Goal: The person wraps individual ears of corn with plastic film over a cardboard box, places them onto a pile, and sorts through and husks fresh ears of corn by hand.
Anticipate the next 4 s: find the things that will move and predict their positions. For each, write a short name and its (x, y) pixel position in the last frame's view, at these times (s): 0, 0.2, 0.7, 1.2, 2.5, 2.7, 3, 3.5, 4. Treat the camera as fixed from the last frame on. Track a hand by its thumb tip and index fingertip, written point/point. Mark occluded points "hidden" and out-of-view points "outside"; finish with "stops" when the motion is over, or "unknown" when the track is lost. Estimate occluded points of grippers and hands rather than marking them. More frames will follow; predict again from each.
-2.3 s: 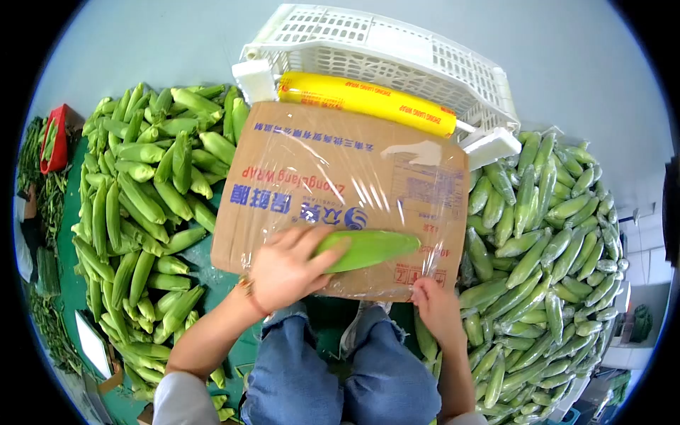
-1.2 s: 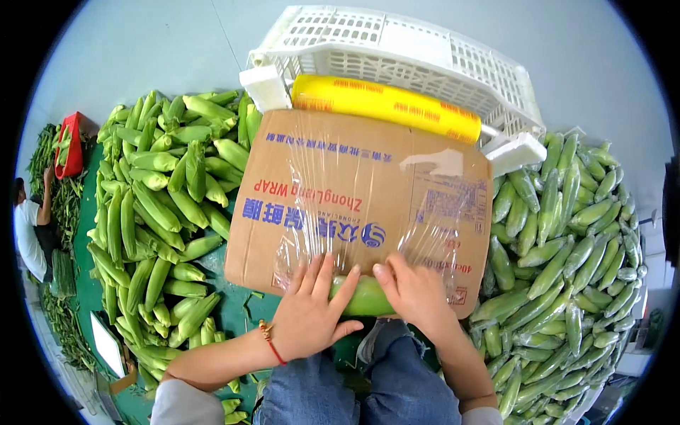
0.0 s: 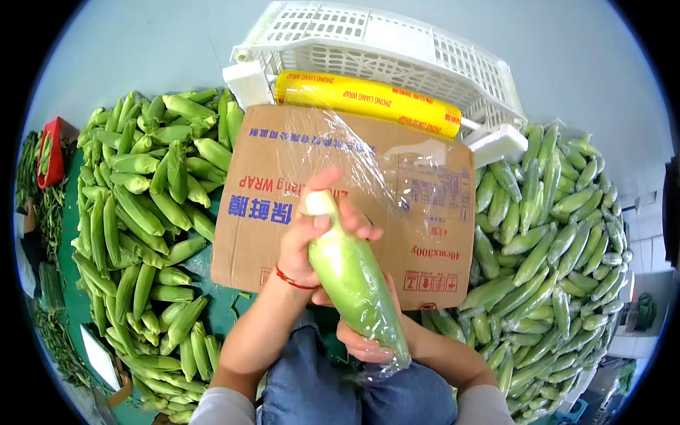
ear of corn in green husk: (354, 282) (336, 256) (417, 302) (489, 325) hidden hidden hidden hidden hidden
ear of corn in green husk: (214, 355) hidden hidden hidden (211, 344) (237, 279) (382, 262) (347, 247) (356, 261)
left hand: (308, 229)/(332, 176) (301, 198)/(301, 188) (337, 325)/(325, 269) (366, 298)/(386, 270) (212, 356)/(198, 346) (221, 316)/(212, 280) (342, 279)/(365, 249) (272, 218)/(276, 214) (349, 248)/(342, 190)
right hand: (385, 269)/(314, 301) (354, 309)/(363, 261) (503, 248)/(491, 219) (507, 331)/(493, 320) (425, 304)/(427, 304) (423, 304)/(427, 303) (470, 312)/(462, 303) (372, 243)/(382, 227) (361, 277)/(378, 240)

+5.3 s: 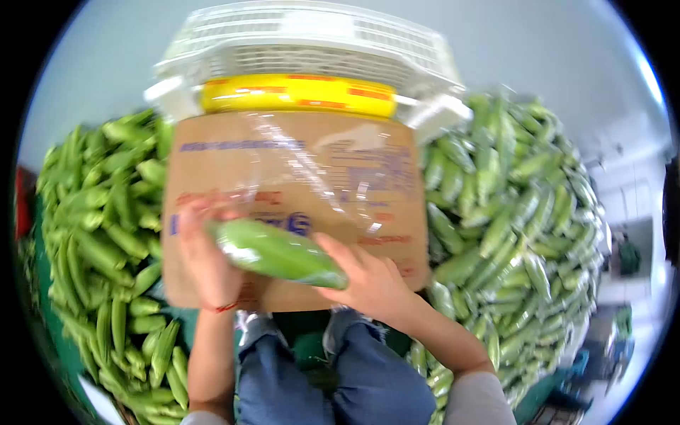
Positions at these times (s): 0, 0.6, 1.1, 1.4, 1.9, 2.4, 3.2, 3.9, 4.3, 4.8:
ear of corn in green husk: (278, 253) (415, 258) hidden hidden hidden hidden hidden hidden hidden hidden
ear of corn in green husk: (124, 200) (124, 200) (124, 200) (124, 200) (124, 200) (124, 200) (282, 259) (283, 234) (306, 247) (281, 193)
left hand: (190, 210)/(211, 203) (364, 335)/(386, 288) (232, 231)/(225, 195) (206, 202)/(204, 192) (198, 282)/(194, 278) (208, 350)/(203, 344) (239, 281)/(245, 247) (220, 295)/(222, 281) (282, 246)/(273, 226) (279, 159)/(281, 119)
right hand: (323, 286)/(325, 237) (430, 261)/(413, 228) (405, 273)/(409, 248) (363, 216)/(363, 219) (341, 217)/(341, 201) (395, 291)/(396, 293) (386, 299)/(386, 299) (317, 234)/(329, 212) (330, 229)/(337, 226) (289, 214)/(288, 171)

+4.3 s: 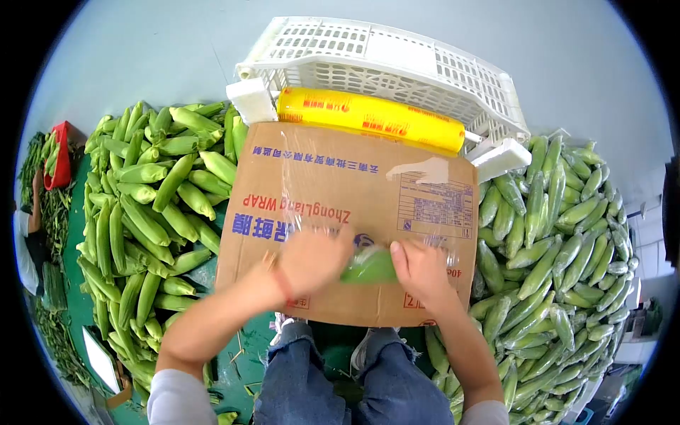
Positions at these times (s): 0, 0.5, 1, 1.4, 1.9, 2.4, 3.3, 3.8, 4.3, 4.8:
ear of corn in green husk: (367, 266) (352, 211) (387, 307) (347, 284) (399, 331) (486, 338) hidden hidden hidden hidden
ear of corn in green husk: (173, 182) (173, 182) (173, 182) (173, 182) (173, 182) (173, 182) (173, 182) (174, 189) (379, 271) (341, 251)
left hand: (345, 260)/(339, 240) (352, 178)/(357, 139) (362, 220)/(363, 168) (306, 192)/(313, 196) (340, 345)/(348, 327) (419, 338)/(446, 294) (211, 296)/(208, 290) (165, 203)/(167, 202) (331, 284)/(352, 256) (300, 198)/(298, 197)
right hand: (391, 252)/(398, 250) (356, 231)/(362, 192) (405, 332)/(397, 302) (385, 287)/(329, 296) (475, 286)/(463, 261) (523, 335)/(502, 319) (427, 322)/(427, 323) (421, 320)/(422, 321) (441, 318)/(437, 312) (370, 255)/(384, 237)

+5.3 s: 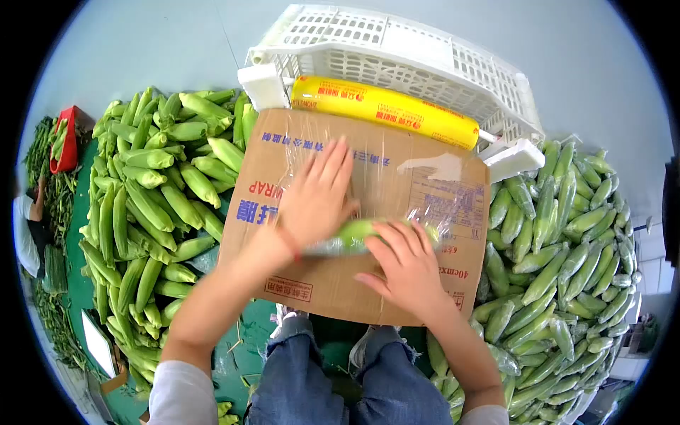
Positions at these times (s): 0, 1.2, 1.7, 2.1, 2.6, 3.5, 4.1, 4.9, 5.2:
ear of corn in green husk: (359, 237) (369, 280) (471, 288) (577, 242) hidden hidden hidden hidden hidden
ear of corn in green husk: hidden hidden hidden hidden hidden (333, 237) (354, 242) (353, 201) (347, 347)
left hand: (350, 206)/(347, 150) (287, 221)/(301, 226) (380, 337)/(399, 292) (353, 281)/(372, 244) (240, 244)/(239, 243) (286, 260)/(306, 227) (263, 247)/(262, 240) (358, 178)/(371, 138) (368, 186)/(376, 149)
right hand: (362, 276)/(372, 241) (398, 303)/(414, 259) (506, 283)/(505, 245) (569, 241)/(564, 232) (464, 262)/(464, 261) (429, 308)/(428, 307) (373, 247)/(386, 225) (358, 227)/(365, 187) (367, 365)/(369, 327)

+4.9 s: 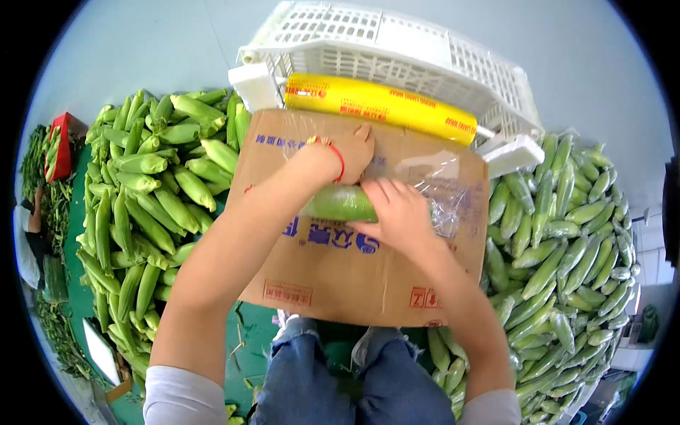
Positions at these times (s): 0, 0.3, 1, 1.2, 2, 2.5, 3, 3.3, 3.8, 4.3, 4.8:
ear of corn in green husk: (351, 203) (349, 350) (356, 272) (408, 306) hidden hidden hidden hidden hidden hidden hidden
ear of corn in green husk: (175, 205) (175, 205) (175, 205) (175, 205) (175, 205) (175, 205) (180, 207) (188, 208) (366, 254) (356, 247) (350, 218)
left hand: (356, 178)/(367, 136) (366, 186)/(373, 148) (282, 216)/(302, 199) (344, 285)/(368, 283) (325, 256)/(327, 213) (251, 280)/(249, 275) (182, 200)/(172, 209) (198, 258)/(178, 224) (349, 280)/(353, 233) (349, 222)/(343, 213) (352, 185)/(360, 144)
right hand: (357, 229)/(363, 188) (370, 368)/(371, 329) (383, 301)/(402, 257) (495, 260)/(470, 241) (566, 227)/(560, 211) (446, 293)/(445, 293) (431, 303)/(430, 306) (430, 302)/(429, 304) (383, 265)/(398, 239) (382, 232)/(396, 227) (363, 236)/(371, 199)

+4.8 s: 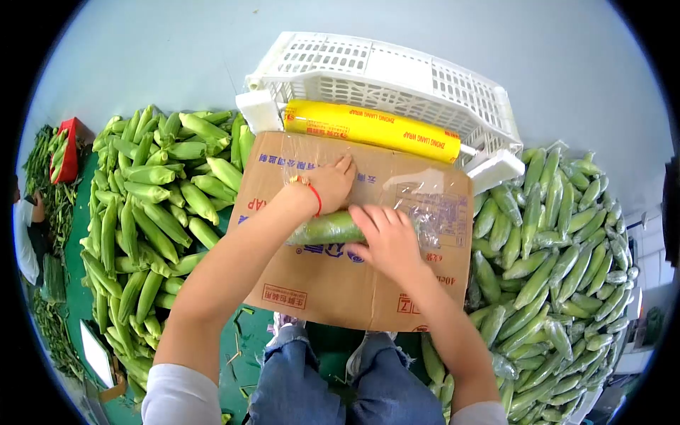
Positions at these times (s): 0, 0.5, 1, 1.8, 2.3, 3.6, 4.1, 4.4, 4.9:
ear of corn in green husk: (340, 227) (350, 341) (334, 275) (448, 277) hidden hidden hidden hidden hidden
ear of corn in green husk: (188, 265) (188, 265) (188, 265) (188, 265) (188, 265) (198, 296) (373, 270) (350, 249) (356, 298)
left hand: (344, 201)/(352, 164) (345, 187)/(347, 167) (311, 216)/(306, 203) (406, 325)/(418, 272) (302, 240)/(308, 207) (200, 316)/(200, 303) (331, 282)/(352, 259) (284, 298)/(283, 286) (351, 320)/(342, 273)
right hand: (352, 245)/(359, 211) (369, 361)/(374, 329) (357, 309)/(338, 299) (412, 289)/(422, 263) (453, 263)/(465, 237) (422, 307)/(424, 308) (431, 318)/(433, 300) (373, 253)/(390, 232) (365, 273)/(384, 272)

